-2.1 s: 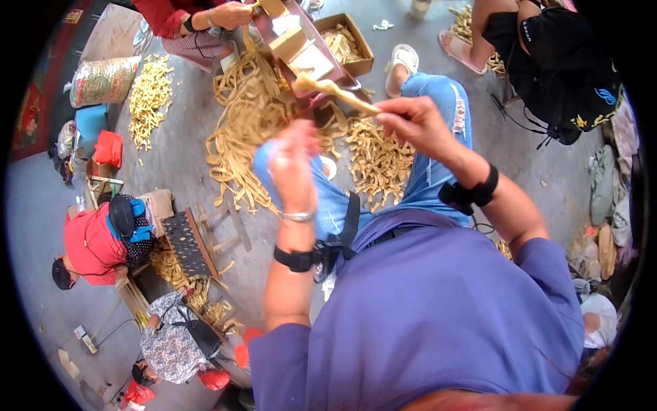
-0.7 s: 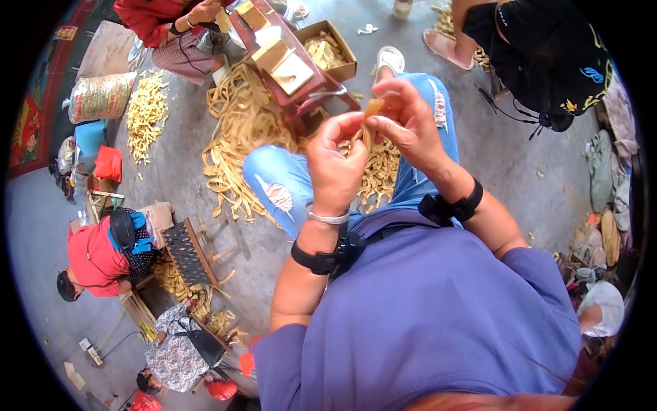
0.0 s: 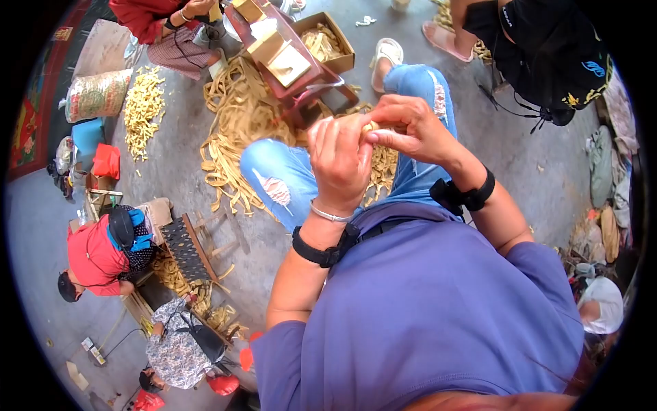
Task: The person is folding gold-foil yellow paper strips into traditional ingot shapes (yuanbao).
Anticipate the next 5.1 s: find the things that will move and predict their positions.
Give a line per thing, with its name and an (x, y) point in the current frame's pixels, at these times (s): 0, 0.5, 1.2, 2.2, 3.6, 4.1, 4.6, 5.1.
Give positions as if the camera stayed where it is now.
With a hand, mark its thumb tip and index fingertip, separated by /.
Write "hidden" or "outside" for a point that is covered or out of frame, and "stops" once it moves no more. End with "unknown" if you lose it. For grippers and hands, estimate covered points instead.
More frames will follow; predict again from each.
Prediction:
short yellow strip: (369, 127) (369, 148) (354, 136) (339, 133) (268, 56) (272, 57) (336, 68) hidden
left hand: (366, 129)/(364, 120) (362, 148)/(355, 141) (367, 140)/(354, 139) (311, 136)/(319, 143) (260, 60)/(265, 59) (262, 62)/(266, 64) (295, 85)/(330, 90) (205, 184)/(206, 180)
right hand: (372, 131)/(370, 122) (378, 146)/(376, 140) (372, 140)/(359, 133) (381, 125)/(374, 120) (285, 44)/(284, 43) (294, 36)/(293, 36) (354, 57)/(331, 58) (373, 94)/(361, 88)

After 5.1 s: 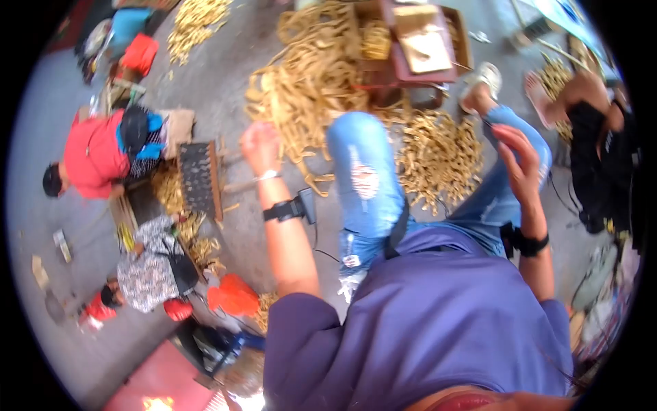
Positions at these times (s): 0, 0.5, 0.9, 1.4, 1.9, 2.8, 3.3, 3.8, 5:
long yellow strip: hidden (309, 173) (309, 175) (236, 138) (140, 217) (246, 263) (182, 308) (198, 222) (574, 309)
left hand: (264, 127)/(265, 123) (323, 187)/(325, 187) (328, 163)/(323, 166) (252, 134)/(250, 138) (154, 323)/(146, 319) (249, 229)/(231, 225) (161, 338)/(162, 333) (158, 253)/(157, 247) (426, 279)/(494, 228)
right hand: (503, 146)/(498, 133) (476, 141)/(469, 135) (447, 135)/(439, 128) (357, 111)/(344, 99) (249, 121)/(236, 117) (292, 270)/(289, 270) (274, 196)/(231, 181) (279, 163)/(274, 147) unknown

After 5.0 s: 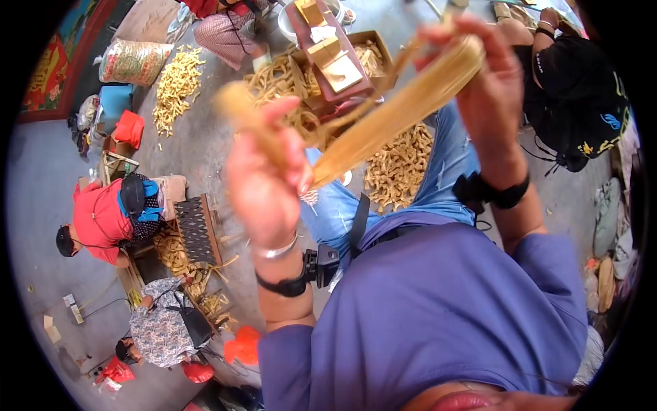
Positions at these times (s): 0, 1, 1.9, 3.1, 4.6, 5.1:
long yellow strip: (390, 115) (382, 137) (399, 145) (352, 140) (373, 162) (365, 148)
left hand: (261, 136)/(300, 112) (383, 154)/(368, 125) (388, 149)/(378, 122) (378, 145)/(378, 143) (383, 166)/(374, 150) (353, 157)/(351, 147)
right hand: (473, 53)/(460, 30) (394, 157)/(391, 148) (395, 144)/(399, 141) (385, 157)/(385, 155) (384, 156)/(381, 150) (380, 147)/(382, 145)

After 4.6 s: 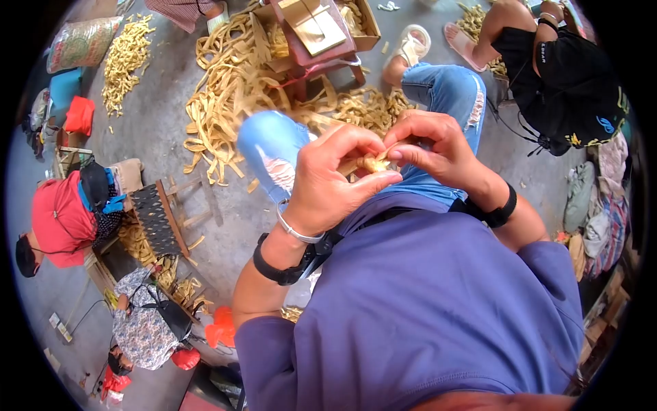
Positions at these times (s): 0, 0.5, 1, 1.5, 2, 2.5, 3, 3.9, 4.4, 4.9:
long yellow strip: (376, 162) (365, 142) (380, 100) (338, 43) (315, 14) (325, 13) (380, 63) (394, 107) (399, 126) (410, 128)
left hand: (390, 170)/(379, 148) (349, 157)/(346, 142) (368, 106)/(361, 93) (325, 44)/(322, 62) (305, 21)/(307, 30) (301, 24)/(300, 35) (363, 36)/(383, 41) (392, 115)/(391, 99) (391, 127)/(395, 119) (401, 129)/(399, 124)
right hand: (392, 155)/(386, 146) (386, 142)/(386, 136) (373, 111)/(374, 97) (353, 40)/(357, 39) (328, 11)/(330, 12) (329, 10)/(333, 12) (392, 62)/(381, 54) (407, 96)/(403, 90) (405, 128)/(397, 129) (421, 135)/(404, 134)

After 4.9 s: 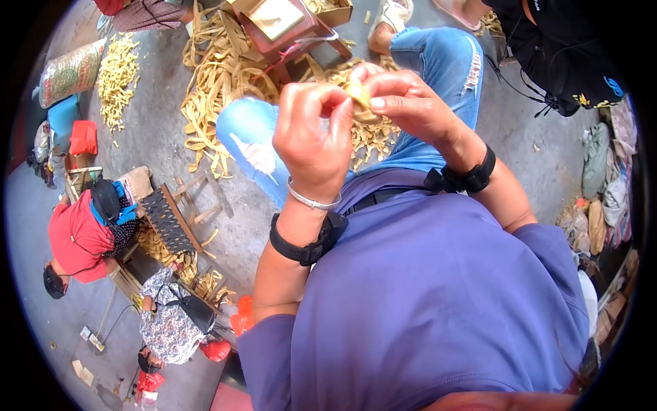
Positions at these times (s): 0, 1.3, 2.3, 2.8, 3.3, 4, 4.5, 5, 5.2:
long yellow strip: (357, 96) (330, 94) (305, 64) (270, 7) outside (377, 28) (352, 103) (340, 106) (337, 100)
left hand: (349, 99)/(340, 93) (313, 88)/(296, 72) (308, 64)/(304, 58) (261, 13)/(269, 19) (260, 14)/(267, 21) (352, 30)/(353, 25) (339, 104)/(337, 99) (327, 114)/(316, 111) (328, 110)/(318, 102)
right hand: (372, 101)/(354, 103) (360, 101)/(359, 92) (326, 63)/(323, 56) outside outside (383, 15)/(366, 5) (338, 89)/(335, 91) (352, 108)/(342, 78) (353, 104)/(339, 68)

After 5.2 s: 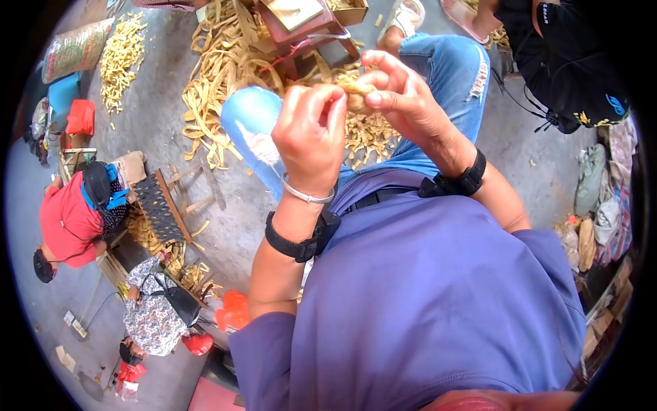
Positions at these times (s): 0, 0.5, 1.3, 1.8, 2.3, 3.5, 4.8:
long yellow strip: (356, 92) (352, 104) (337, 93) (323, 99) (312, 40) outside outside
knotted yellow strip piece: hidden hidden hidden hidden hidden (266, 0) (285, 23)
left hand: (346, 101)/(338, 92) (352, 111)/(341, 117) (347, 107)/(339, 98) (303, 95)/(304, 102) (305, 43)/(305, 45) outside (278, 22)/(289, 12)
right hand: (373, 97)/(360, 62) (367, 111)/(351, 75) (347, 103)/(351, 95) (346, 80)/(346, 70) (330, 37)/(317, 28) (305, 4)/outside outside

